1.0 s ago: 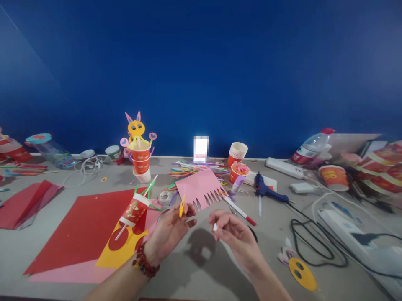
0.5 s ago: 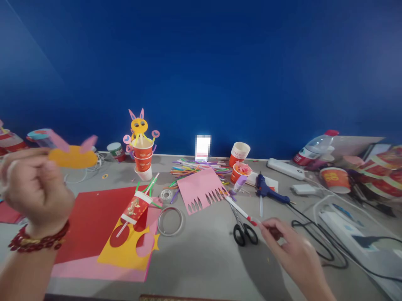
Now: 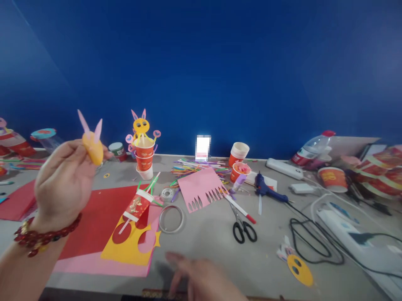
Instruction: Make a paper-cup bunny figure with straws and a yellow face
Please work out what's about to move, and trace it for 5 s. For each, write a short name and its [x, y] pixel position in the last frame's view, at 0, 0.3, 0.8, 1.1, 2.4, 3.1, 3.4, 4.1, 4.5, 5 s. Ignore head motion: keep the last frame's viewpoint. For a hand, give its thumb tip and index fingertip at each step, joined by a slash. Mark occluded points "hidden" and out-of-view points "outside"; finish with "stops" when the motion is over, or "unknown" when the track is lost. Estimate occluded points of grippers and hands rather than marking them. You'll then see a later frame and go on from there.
yellow paper bunny face with pink ears: [93, 148] [171, 204] [206, 207] [227, 192] [246, 187] [232, 201] [215, 205] [205, 208] [206, 232] [218, 237]
red paper cup with green straws: [138, 206] [138, 206] [138, 206] [138, 206] [138, 206] [138, 206] [138, 206] [141, 200] [165, 208] [189, 216]
left hand: [88, 150]/[93, 147] [176, 205]/[174, 214] [190, 216]/[190, 229] [169, 203]/[171, 209] [82, 268]/[85, 243] [119, 266]/[116, 275] unknown

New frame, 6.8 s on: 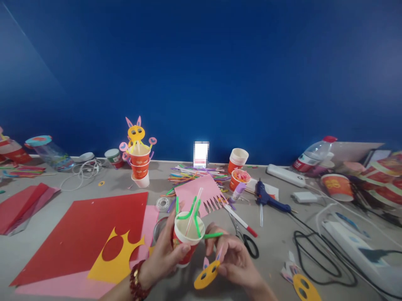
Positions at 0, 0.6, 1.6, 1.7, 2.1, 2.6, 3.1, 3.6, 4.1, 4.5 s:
yellow paper bunny face with pink ears: [207, 274] [204, 273] [195, 278] [194, 279] [193, 281] [194, 283] [195, 284] [195, 284] [194, 281] [194, 279]
red paper cup with green straws: [187, 237] [187, 236] [189, 228] stops
left hand: [187, 242]/[180, 203] [184, 232]/[186, 206] [186, 240]/[190, 240] [186, 240]/[190, 241] [185, 242]/[190, 243] stops
right hand: [219, 270]/[218, 269] [215, 269]/[214, 269] [206, 277]/[204, 277] [206, 278]/[204, 278] [206, 279]/[202, 279] [205, 282]/[202, 280] [206, 281]/[203, 281] [206, 281]/[204, 281] [207, 279]/[203, 279] [206, 278]/[203, 278]

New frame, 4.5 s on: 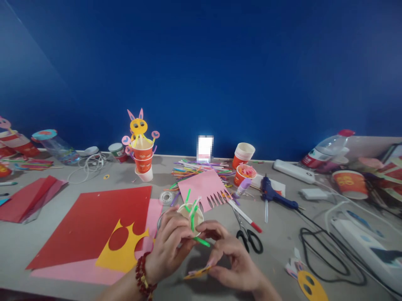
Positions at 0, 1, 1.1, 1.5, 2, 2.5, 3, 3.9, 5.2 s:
yellow paper bunny face with pink ears: [198, 273] [199, 269] [199, 267] [200, 261] [202, 257] [209, 253] [225, 213] [192, 202] [193, 201]
red paper cup with green straws: [191, 222] [189, 226] [187, 225] [186, 224] [185, 224] [188, 227] [190, 229] [195, 237] [200, 248]
left hand: [190, 235]/[194, 239] [199, 236]/[182, 198] [196, 234]/[179, 198] [191, 231]/[173, 198] [194, 231]/[168, 198] [193, 234]/[172, 201] [199, 236]/[173, 197] [204, 241]/[179, 200] [196, 229]/[194, 201]
right hand: [209, 272]/[206, 272] [210, 267]/[209, 267] [209, 264]/[209, 266] [211, 259]/[211, 261] [212, 256]/[212, 258] [220, 251]/[220, 253] [237, 219]/[239, 222] [203, 207]/[204, 209] [206, 205]/[203, 208]

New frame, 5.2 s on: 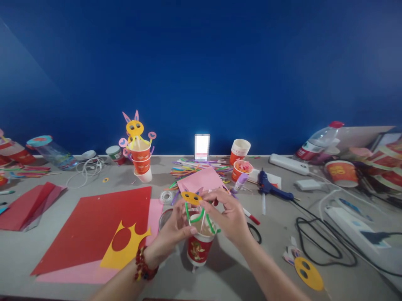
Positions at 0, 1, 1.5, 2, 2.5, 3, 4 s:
yellow paper bunny face with pink ears: [192, 198] [240, 197] [218, 214] [220, 221] stops
red paper cup with green straws: [200, 242] [198, 227] [183, 219] [195, 231] [201, 229] [204, 226] [200, 219]
left hand: [196, 224]/[193, 198] [203, 235]/[201, 240] [170, 209]/[172, 212] [191, 225]/[192, 230] [208, 245]/[201, 247] [207, 238]/[208, 248] [202, 231]/[205, 239]
right hand: [204, 201]/[202, 204] [251, 203]/[252, 206] [229, 221]/[224, 224] [222, 235]/[216, 227] [215, 245]/[209, 241] [219, 247]/[214, 246] [266, 197]/[260, 190]

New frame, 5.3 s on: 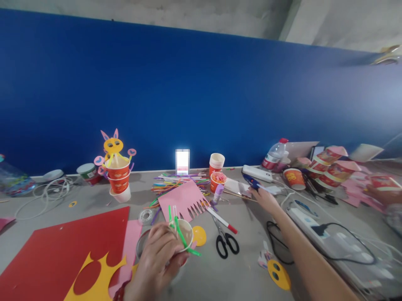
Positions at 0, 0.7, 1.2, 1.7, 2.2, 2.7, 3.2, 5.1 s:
red paper cup with green straws: [182, 237] [182, 234] [183, 241] [186, 243] [185, 244] [186, 243] [186, 243] [183, 246]
blue hot glue gun: [252, 183] [275, 194] [253, 252] [247, 257] [241, 263] [244, 261] [243, 264] [256, 193]
left hand: [182, 248]/[184, 257] [181, 247]/[185, 254] [193, 257]/[190, 258] [195, 260]/[191, 262] [195, 260]/[192, 261] [195, 261]/[192, 261] [195, 261]/[192, 261] [192, 264]/[188, 267]
right hand: [250, 187]/[250, 185] [266, 202]/[263, 201] [241, 256]/[244, 260] unknown

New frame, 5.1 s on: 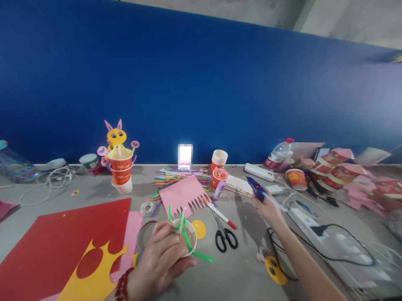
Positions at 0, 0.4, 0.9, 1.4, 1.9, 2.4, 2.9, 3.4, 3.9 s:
red paper cup with green straws: [185, 238] [184, 236] [184, 235] [185, 239] [183, 233] [184, 229] [184, 227] stops
blue hot glue gun: [258, 191] [243, 193] [241, 197] stops
left hand: [193, 255]/[189, 258] [191, 253]/[188, 256] [191, 254]/[188, 256] [196, 259]/[190, 255] [188, 247]/[186, 249] [185, 240]/[186, 245] [180, 238]/[183, 239] [180, 237]/[182, 238] [182, 237]/[187, 234]
right hand: [253, 196]/[256, 195] [247, 200]/[247, 194] [249, 202]/[247, 194] [205, 260]/[195, 241] [194, 248]/[191, 244] [197, 244]/[193, 242] [195, 244]/[190, 241] [195, 242]/[190, 242] [198, 243]/[192, 240]

